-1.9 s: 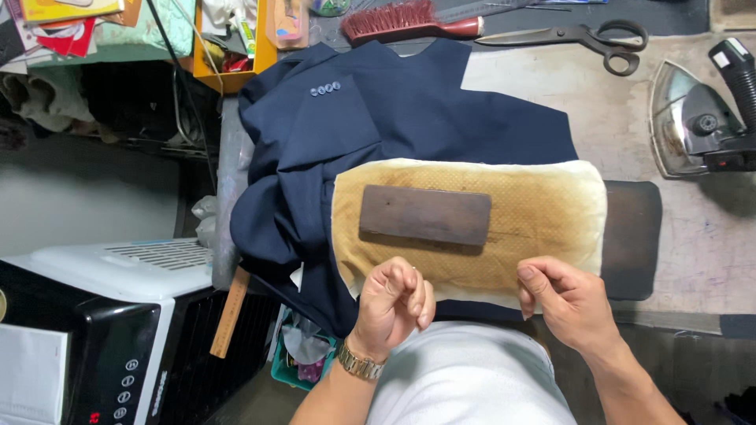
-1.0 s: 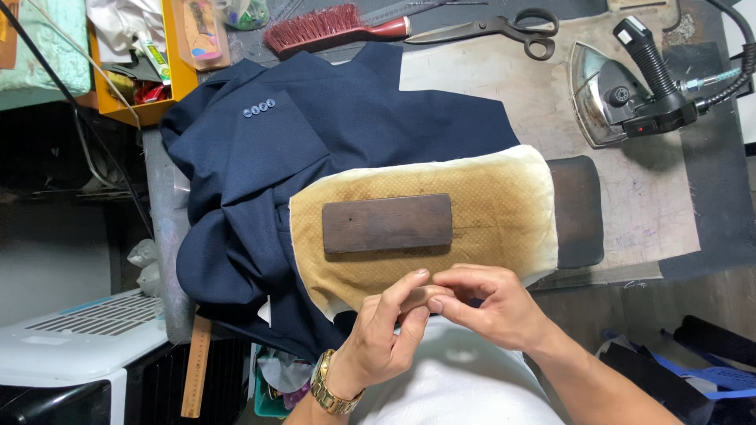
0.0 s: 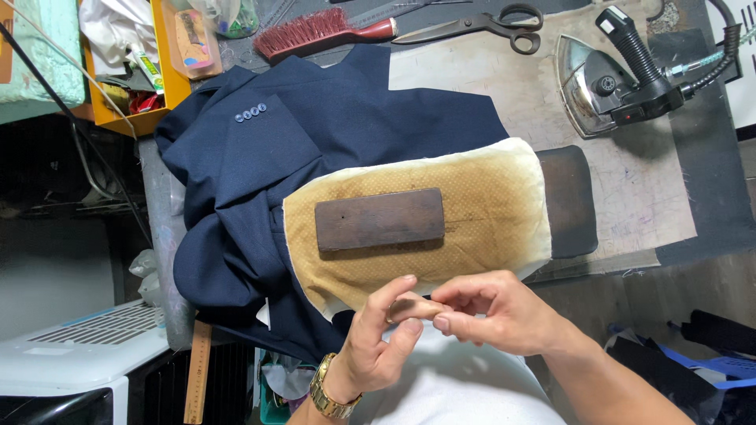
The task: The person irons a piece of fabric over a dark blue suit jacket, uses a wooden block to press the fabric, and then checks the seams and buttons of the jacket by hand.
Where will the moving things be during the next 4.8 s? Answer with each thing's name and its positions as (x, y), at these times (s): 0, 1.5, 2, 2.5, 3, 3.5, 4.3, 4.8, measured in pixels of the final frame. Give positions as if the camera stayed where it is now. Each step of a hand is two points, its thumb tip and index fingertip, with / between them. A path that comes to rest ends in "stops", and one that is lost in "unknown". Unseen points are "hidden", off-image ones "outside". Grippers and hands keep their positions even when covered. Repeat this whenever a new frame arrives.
dark wooden pressing block: (379, 220) (379, 220) (379, 220) (388, 219) (417, 215) (250, 223) (659, 276) (638, 221)
scorched tan pressing cloth: (419, 227) (419, 227) (419, 227) (419, 227) (419, 227) (427, 229) (570, 192) (638, 175)
left hand: (417, 324)/(413, 281) (473, 288)/(465, 251) (422, 248)/(414, 221) (391, 252)/(400, 198) (422, 251)/(428, 209) (271, 261)/(227, 230) (669, 300)/(656, 256) (632, 225)/(632, 214)
right hand: (435, 323)/(430, 315) (591, 183)/(573, 180) (624, 111)/(644, 91) (628, 112)/(642, 87) (505, 207)/(506, 180) (552, 209)/(547, 207) unknown

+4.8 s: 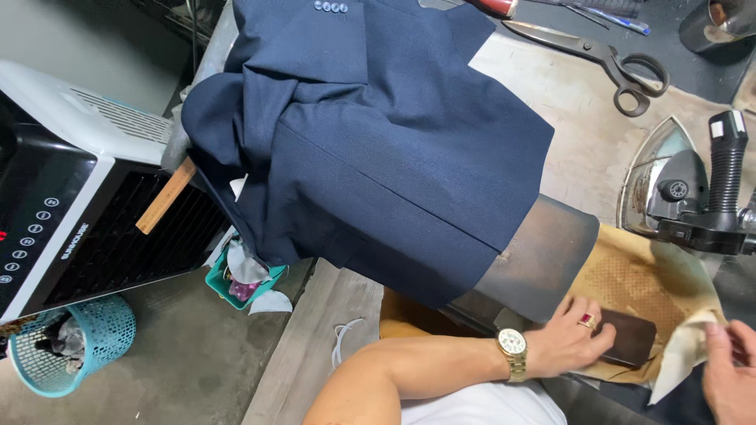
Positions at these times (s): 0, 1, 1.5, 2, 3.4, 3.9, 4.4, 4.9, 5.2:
left hand: (596, 334)/(603, 325) (329, 216)/(345, 215) (327, 110)/(340, 89) (303, 127)/(310, 113) (332, 193)/(305, 175) (330, 191)/(322, 173) (488, 287)/(484, 278) (330, 210)/(333, 197) (354, 143)/(363, 135)
right hand: (713, 326)/(723, 323) (557, 247)/(555, 231) (438, 212)/(445, 193) (456, 225)/(459, 215) (374, 162)/(354, 133) (390, 198)/(369, 175) (552, 234)/(538, 224) (620, 284)/(613, 284) (452, 276)/(451, 274)

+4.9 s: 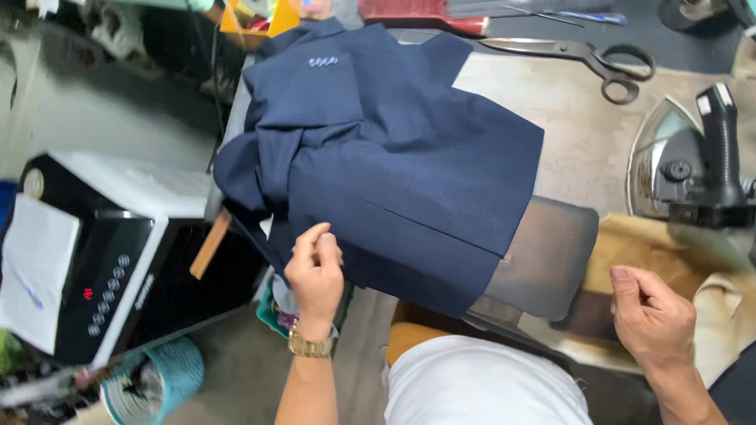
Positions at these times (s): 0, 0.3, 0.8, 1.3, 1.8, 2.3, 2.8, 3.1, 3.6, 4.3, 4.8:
dark blue suit jacket: (372, 171) (372, 171) (378, 166) (359, 163) (348, 148) (337, 160) (354, 167) (377, 162) (372, 161) stops
left hand: (328, 236)/(330, 225) (342, 177)/(349, 169) (389, 168)/(392, 146) (481, 255)/(484, 227) (368, 145)/(369, 142) (282, 130)/(284, 130) (433, 194)/(436, 187) (470, 250)/(475, 244) (393, 203)/(399, 184) (325, 199)/(323, 173) (297, 180)/(299, 168)
right hand: (616, 271)/(612, 272) (442, 282)/(441, 280) (384, 258)/(391, 250) (528, 237)/(554, 232) (477, 253)/(488, 238) (487, 249)/(494, 240) (526, 238)/(524, 223) (481, 227)/(481, 209) (433, 233)/(439, 214) (454, 275)/(466, 257) (503, 231)/(507, 215)

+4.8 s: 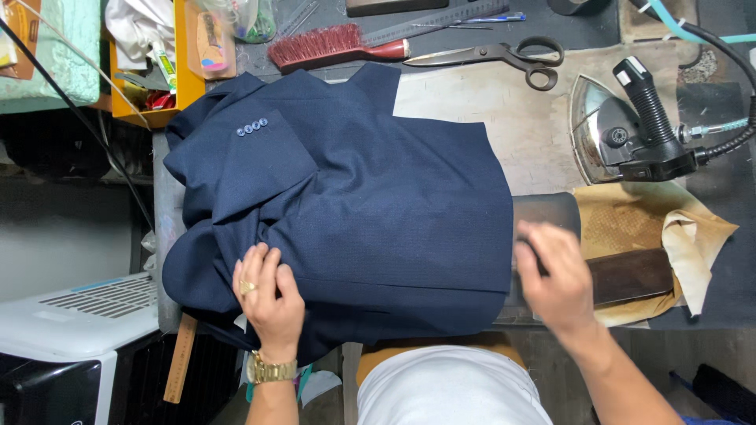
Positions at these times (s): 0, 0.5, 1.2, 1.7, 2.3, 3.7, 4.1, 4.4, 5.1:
dark blue suit jacket: (337, 213) (333, 209) (329, 214) (331, 216) (330, 231) (342, 230) (331, 224) (311, 222) (321, 225)
left hand: (279, 264)/(277, 251) (274, 242)/(269, 238) (248, 285)/(245, 282) (301, 282)/(278, 272) (448, 314)/(450, 330) (282, 302)/(280, 290) (146, 225)/(152, 219) (95, 287)/(87, 283) (249, 261)/(249, 247)
right hand: (518, 248)/(516, 231) (457, 233)/(463, 210) (479, 333)/(471, 325) (467, 312)/(464, 300) (434, 143)/(441, 138) (494, 146)/(501, 126) (505, 225)/(520, 206) (491, 232)/(523, 223) (497, 240)/(516, 227)

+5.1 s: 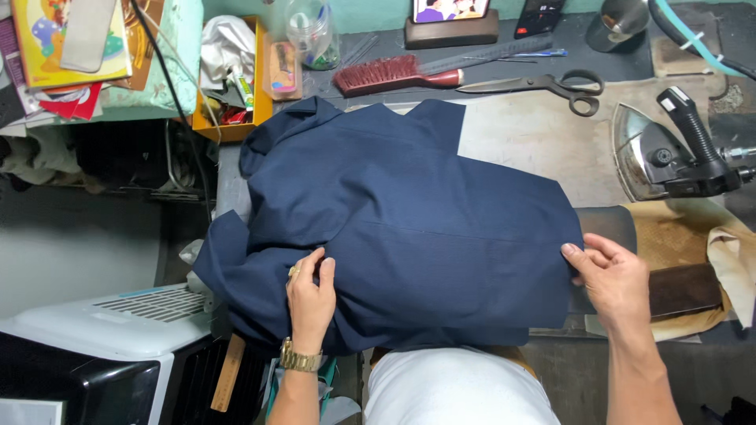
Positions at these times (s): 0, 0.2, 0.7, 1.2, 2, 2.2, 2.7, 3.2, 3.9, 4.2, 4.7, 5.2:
dark blue suit jacket: (396, 230) (397, 231) (401, 228) (406, 229) (430, 236) (423, 232) (419, 226) (427, 221) (431, 224) (430, 223) (432, 223) (424, 221)
left hand: (327, 263)/(323, 251) (331, 265)/(326, 257) (318, 270)/(318, 256) (335, 270)/(329, 261) (347, 266)/(336, 247) (348, 248)/(337, 229) (337, 179)/(335, 189) (314, 153)/(316, 158) (321, 217)/(308, 207) (301, 222)/(296, 216) (322, 222)/(314, 208) (277, 226)/(272, 220)
right hand: (567, 247)/(581, 237) (569, 249)/(583, 238) (564, 246)/(584, 228) (557, 230)/(565, 214) (623, 238)/(629, 252) (624, 233)/(622, 251) (602, 210)/(601, 239) (627, 149)/(628, 184) (609, 195)/(615, 196) (592, 191)/(608, 178) (609, 203)/(622, 197) (593, 185)/(612, 177)

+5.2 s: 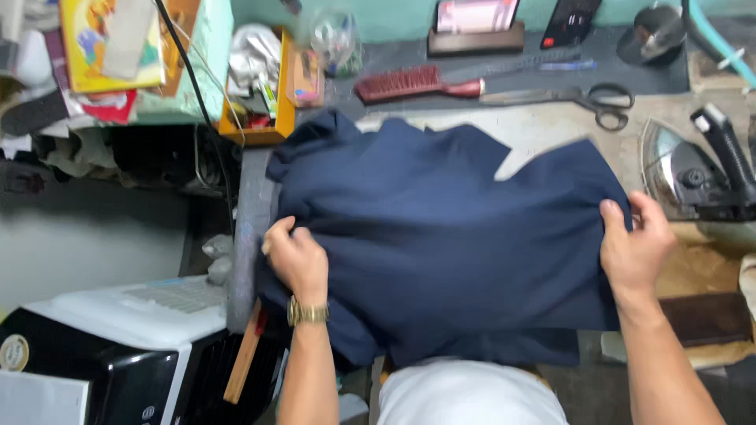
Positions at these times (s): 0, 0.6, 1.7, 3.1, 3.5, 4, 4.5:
dark blue suit jacket: (437, 236) (433, 238) (415, 242) (381, 235) (371, 222) (366, 217) (393, 225)
left hand: (293, 234)/(289, 228) (245, 211)/(243, 218) (235, 235)/(236, 255) (310, 180)/(306, 181) (302, 181)/(298, 188) (297, 181)/(300, 185) (309, 184)/(304, 172)
right hand: (616, 208)/(637, 201) (647, 204)/(671, 194) (588, 226)/(605, 211) (399, 203)/(390, 198) (321, 178)/(313, 176) (326, 177)/(323, 173) (692, 297)/(714, 287)

